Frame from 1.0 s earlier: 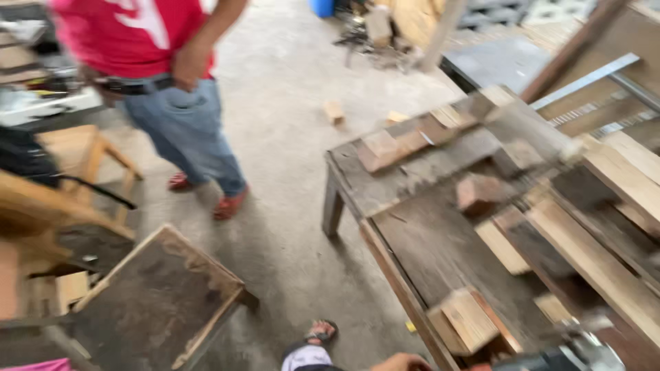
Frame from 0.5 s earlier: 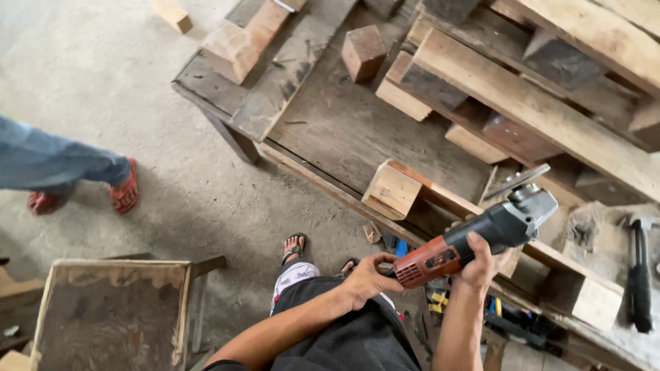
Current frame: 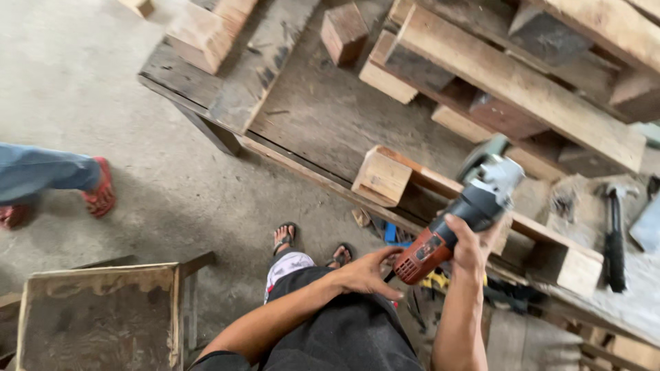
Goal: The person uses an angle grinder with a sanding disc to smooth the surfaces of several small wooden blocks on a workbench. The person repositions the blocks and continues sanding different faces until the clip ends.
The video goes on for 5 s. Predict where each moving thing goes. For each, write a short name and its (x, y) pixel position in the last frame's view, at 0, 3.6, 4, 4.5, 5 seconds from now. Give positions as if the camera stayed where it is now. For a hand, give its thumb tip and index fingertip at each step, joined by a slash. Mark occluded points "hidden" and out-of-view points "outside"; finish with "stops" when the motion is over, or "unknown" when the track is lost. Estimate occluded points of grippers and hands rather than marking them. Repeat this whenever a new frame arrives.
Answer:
orange and black angle grinder: (457, 221) (432, 196) (432, 227) (432, 222) (445, 233)
left hand: (404, 295)/(409, 250) (442, 247)/(447, 227) (442, 284)/(450, 264) (436, 276)/(443, 258) (443, 285)/(453, 271)
right hand: (448, 218)/(485, 194) (412, 205)/(457, 159) (413, 224)/(470, 185) (413, 217)/(474, 184) (427, 223)/(493, 203)

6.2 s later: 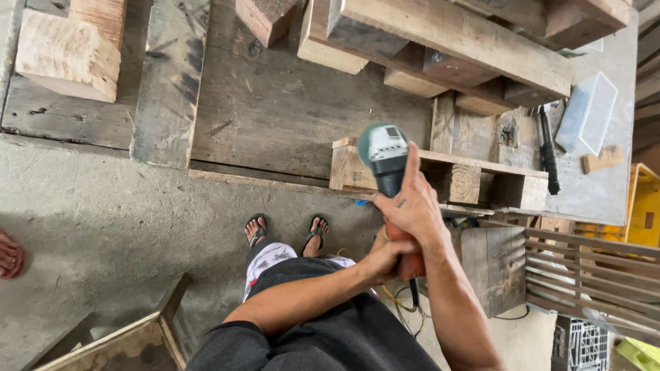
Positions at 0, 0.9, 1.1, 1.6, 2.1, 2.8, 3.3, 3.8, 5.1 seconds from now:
orange and black angle grinder: (394, 194) (416, 204) (393, 202) (405, 187) (413, 184) (416, 187) (416, 208) (428, 208) (423, 255)
left hand: (419, 246)/(421, 221) (436, 256)/(438, 236) (426, 253)/(427, 229) (437, 232)/(433, 206) (453, 226)/(445, 200) (452, 229)/(447, 205) (453, 255)/(452, 227) (457, 259)/(456, 233) (443, 322)/(444, 298)
right hand: (378, 198)/(420, 143) (397, 207)/(442, 156) (383, 212)/(415, 154) (392, 201)/(416, 137) (408, 205)/(421, 140) (403, 205)/(422, 141) (409, 222)/(431, 162) (414, 219)/(447, 162) (406, 262)/(454, 217)

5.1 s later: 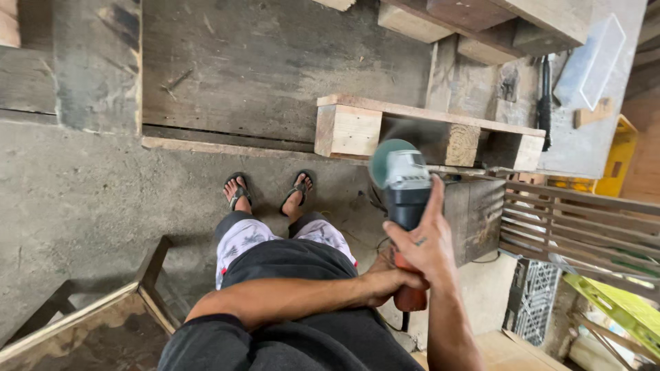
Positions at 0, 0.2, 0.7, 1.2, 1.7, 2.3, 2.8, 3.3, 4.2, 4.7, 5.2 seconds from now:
orange and black angle grinder: (407, 216) (417, 232) (399, 215) (403, 229) (397, 191) (381, 210) (448, 237) (458, 196) (490, 238) (485, 245) (494, 249)
wooden plank with three attached blocks: (443, 134) (443, 134) (443, 134) (443, 134) (443, 134) (443, 134) (443, 134) (443, 134) (443, 134) (443, 134) (425, 130)
left hand: (424, 281)/(426, 257) (427, 297)/(425, 271) (420, 286)/(414, 261) (429, 287)/(423, 263) (419, 261)/(416, 243) (403, 272)/(402, 252) (450, 296)/(451, 276) (462, 252)/(463, 237) (452, 280)/(456, 231) (393, 184)/(406, 147) (403, 112)/(371, 104)
right hand: (389, 225)/(442, 177) (399, 236)/(455, 190) (384, 228)/(428, 171) (386, 231)/(429, 172) (382, 207)/(428, 152) (366, 217)/(416, 158) (436, 235)/(494, 210) (447, 193)/(505, 164) (485, 238)/(493, 227) (491, 245)/(492, 232) (498, 248)/(497, 236)

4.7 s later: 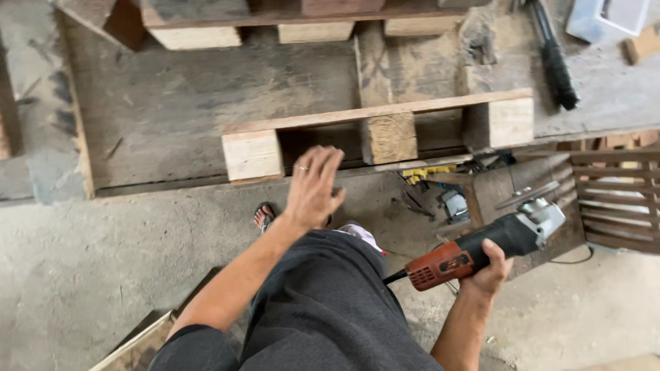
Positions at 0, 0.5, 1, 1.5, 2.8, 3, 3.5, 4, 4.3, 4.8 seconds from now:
orange and black angle grinder: (485, 244) (495, 248) (497, 237) (439, 201) (424, 218) (432, 186) (425, 210) (420, 219) (416, 166) (432, 228)
wooden plank with three attached blocks: (385, 129) (375, 126) (360, 124) stops
left hand: (343, 193)/(338, 152) (347, 114)/(316, 115) (321, 122)/(321, 104) (451, 271)/(446, 236) (444, 285)/(447, 262) (448, 248)/(454, 230) (440, 279)/(447, 261) (439, 289)/(451, 271) (432, 226)/(441, 210) (433, 302)/(448, 279)
right hand: (489, 244)/(495, 226) (496, 246)/(500, 230) (492, 235)/(501, 221) (419, 203)/(466, 167) (396, 205)/(458, 171) (407, 180)/(463, 159) (394, 204)/(456, 170) (390, 209)/(453, 176) (393, 163)/(456, 128) (407, 226)/(473, 199)

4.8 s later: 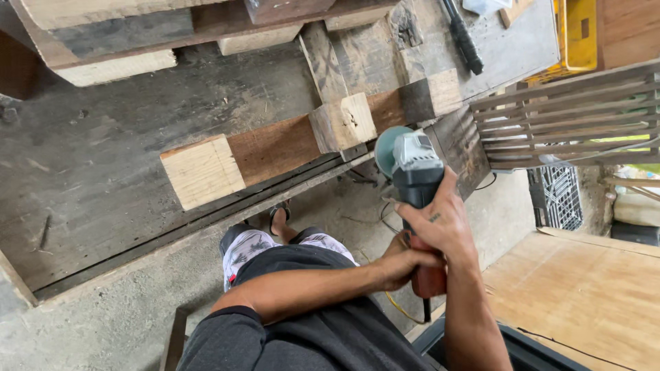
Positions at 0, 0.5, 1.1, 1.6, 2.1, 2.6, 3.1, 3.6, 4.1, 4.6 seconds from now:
orange and black angle grinder: (421, 202) (411, 190) (405, 189) (393, 188) (388, 177) (394, 162) (389, 151) (381, 148) (384, 162) (395, 173)
left hand: (440, 262)/(442, 239) (430, 245)/(432, 225) (422, 248)/(426, 225) (416, 246)/(421, 216) (417, 232)/(422, 204) (415, 219)/(421, 198) (414, 205)/(418, 182) (412, 199)/(416, 176) (412, 213)/(416, 193) (416, 222)/(414, 199)
right hand: (403, 206)/(447, 169) (394, 193)/(436, 158) (386, 195)/(432, 157) (376, 196)/(416, 151) (373, 184)/(416, 135) (372, 171)/(415, 121) (369, 158)/(412, 110) (369, 156)/(411, 105) (369, 173)/(406, 124) (380, 184)/(420, 130)

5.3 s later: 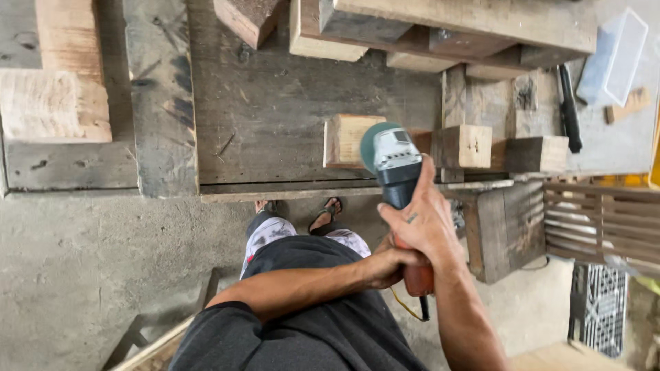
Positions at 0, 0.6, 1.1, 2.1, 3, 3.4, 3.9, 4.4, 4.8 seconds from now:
orange and black angle grinder: (403, 201) (413, 215) (413, 220) (418, 194) (420, 201) (427, 244) (405, 193) (396, 181) (396, 176)
left hand: (425, 258)/(433, 227) (426, 279)/(437, 252) (421, 286)/(433, 260) (441, 253)/(443, 234) (439, 262)/(441, 244) (442, 310)/(443, 286) (428, 256)/(432, 233) (428, 240)/(431, 219) (425, 234)/(429, 215)
right hand: (385, 206)/(433, 152) (389, 217)/(444, 172) (389, 223)/(445, 179) (400, 197)/(454, 155) (402, 205)/(452, 167) (407, 244)/(457, 204) (386, 200)/(439, 153) (381, 189)/(428, 136) (379, 184)/(426, 131)

